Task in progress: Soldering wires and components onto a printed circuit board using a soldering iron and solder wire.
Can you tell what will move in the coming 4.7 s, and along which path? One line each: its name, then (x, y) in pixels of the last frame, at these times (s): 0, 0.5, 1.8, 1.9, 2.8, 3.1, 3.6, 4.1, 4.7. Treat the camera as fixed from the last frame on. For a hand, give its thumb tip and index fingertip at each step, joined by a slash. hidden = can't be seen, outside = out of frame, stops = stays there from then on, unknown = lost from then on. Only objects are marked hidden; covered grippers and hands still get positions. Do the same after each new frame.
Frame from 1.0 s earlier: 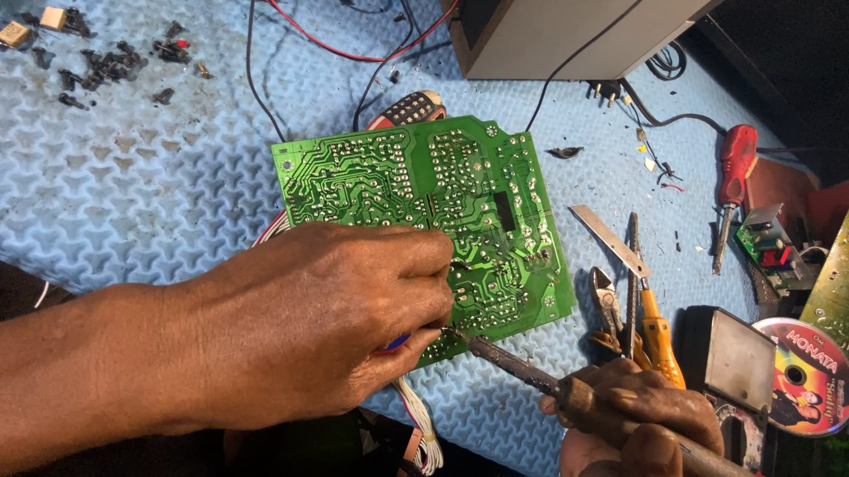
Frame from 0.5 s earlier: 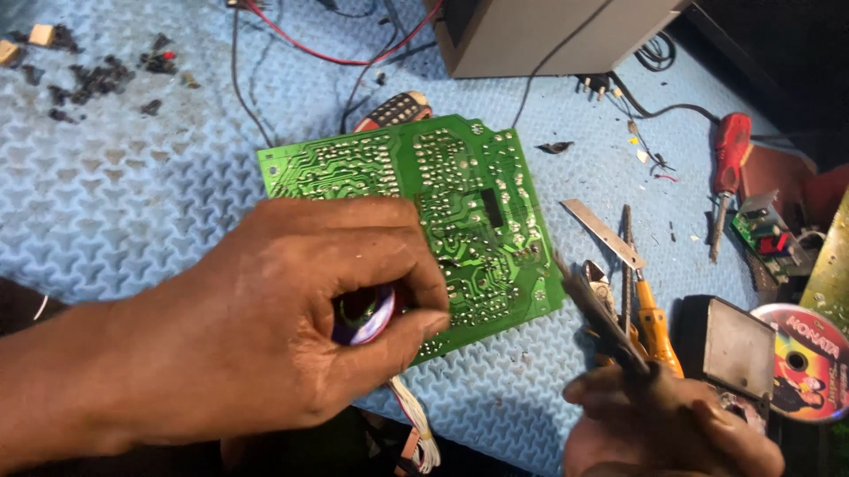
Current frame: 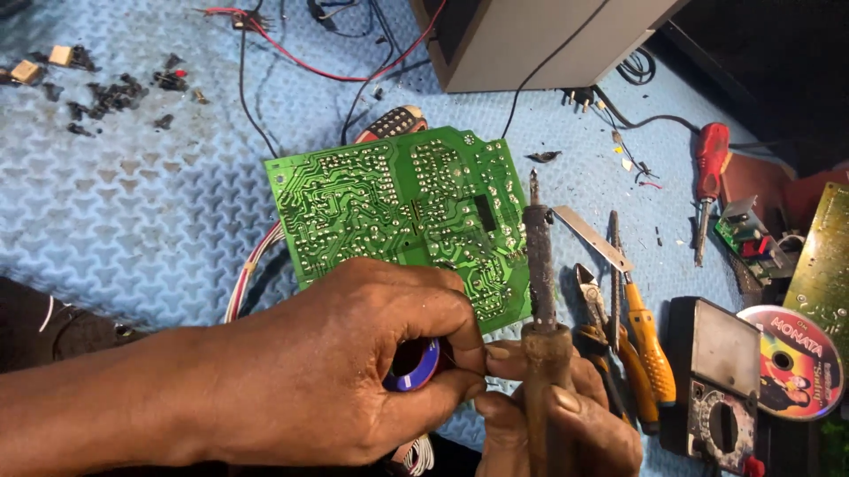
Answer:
soldering iron with wooden handle: (545, 338) (569, 324) (590, 421) (575, 427) (545, 428) stops
blue and red spool of solder wire: (413, 363) (388, 360) (352, 337) (350, 346) (361, 354) (364, 354) (367, 353) (371, 351) (375, 353)
left hand: (459, 378)/(458, 394) (441, 386)/(457, 365) (423, 348)/(415, 336) (419, 360)/(410, 345) (409, 351)/(387, 365) (406, 349)/(379, 365) (408, 344)/(379, 359) (410, 341)/(379, 355) (415, 341)/(385, 350)
right hand: (491, 403)/(561, 395) (554, 393)/(566, 379) (605, 442)/(630, 437) (579, 444)/(602, 430) (557, 460)/(581, 410) (570, 470)/(578, 421) (573, 472)/(576, 420) (558, 469)/(568, 426) (554, 466)/(572, 425)

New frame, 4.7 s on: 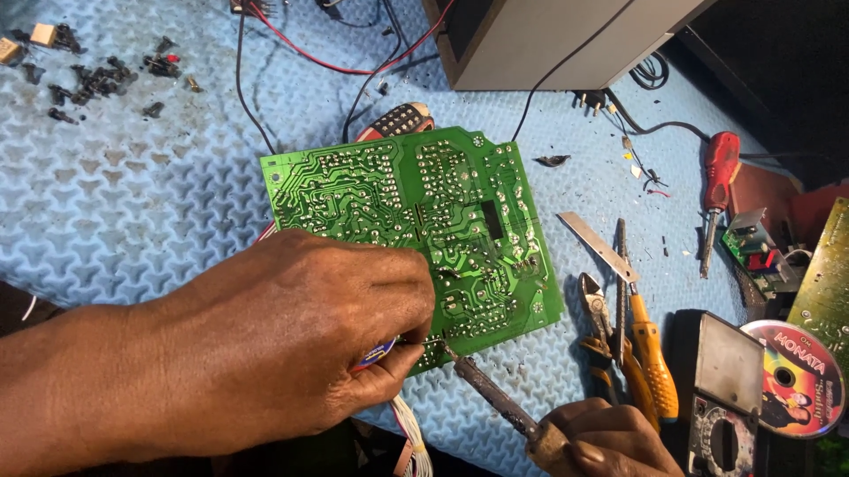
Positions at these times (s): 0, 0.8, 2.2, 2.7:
soldering iron with wooden handle: (544, 440) (551, 439) (544, 440) (562, 430)
right hand: (553, 474)/(574, 434) (550, 468)/(589, 436) (540, 468)/(574, 434) (572, 456)/(581, 419)

